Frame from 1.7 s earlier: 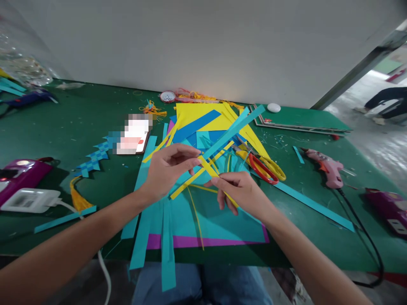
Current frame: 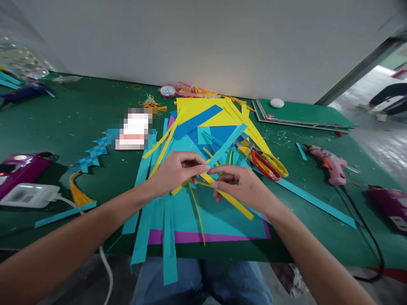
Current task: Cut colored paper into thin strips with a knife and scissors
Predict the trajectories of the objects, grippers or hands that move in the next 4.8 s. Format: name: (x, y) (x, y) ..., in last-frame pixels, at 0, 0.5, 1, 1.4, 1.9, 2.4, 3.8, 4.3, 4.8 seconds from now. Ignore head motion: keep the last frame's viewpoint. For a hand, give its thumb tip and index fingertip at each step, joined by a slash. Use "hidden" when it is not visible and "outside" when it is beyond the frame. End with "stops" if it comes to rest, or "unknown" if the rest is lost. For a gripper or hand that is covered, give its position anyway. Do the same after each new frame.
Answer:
folded yellow paper strip: (227, 196) (210, 180) (230, 200) (229, 202) (226, 194) (234, 197) (232, 198) (230, 200) (232, 203)
folded turquoise paper strip: (226, 146) (222, 144) (231, 150) (244, 153) (232, 151) (236, 151) (249, 153) stops
left hand: (213, 170)/(207, 172) (213, 169)/(207, 173) (215, 174)/(210, 176) (217, 173)/(209, 182) (214, 166)/(203, 180) (213, 177)/(213, 170) (218, 176)/(215, 176) (220, 174)/(216, 172) (220, 176)/(216, 180)
right hand: (211, 184)/(206, 177) (210, 185)/(207, 181) (212, 176)/(216, 178) (217, 167)/(224, 177) (208, 179)/(216, 187) (214, 178)/(219, 186) (218, 166)/(224, 179) (217, 169)/(223, 177) (214, 172)/(227, 182)

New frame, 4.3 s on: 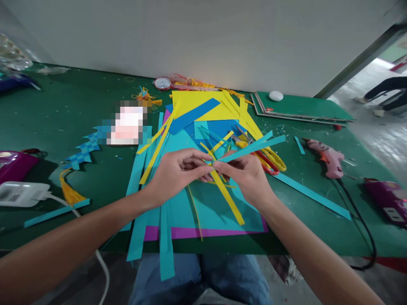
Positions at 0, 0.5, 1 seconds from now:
folded turquoise paper strip: (247, 150) (248, 149) (235, 141)
left hand: (217, 169)/(212, 167) (217, 171)/(212, 175) (216, 169)/(205, 175)

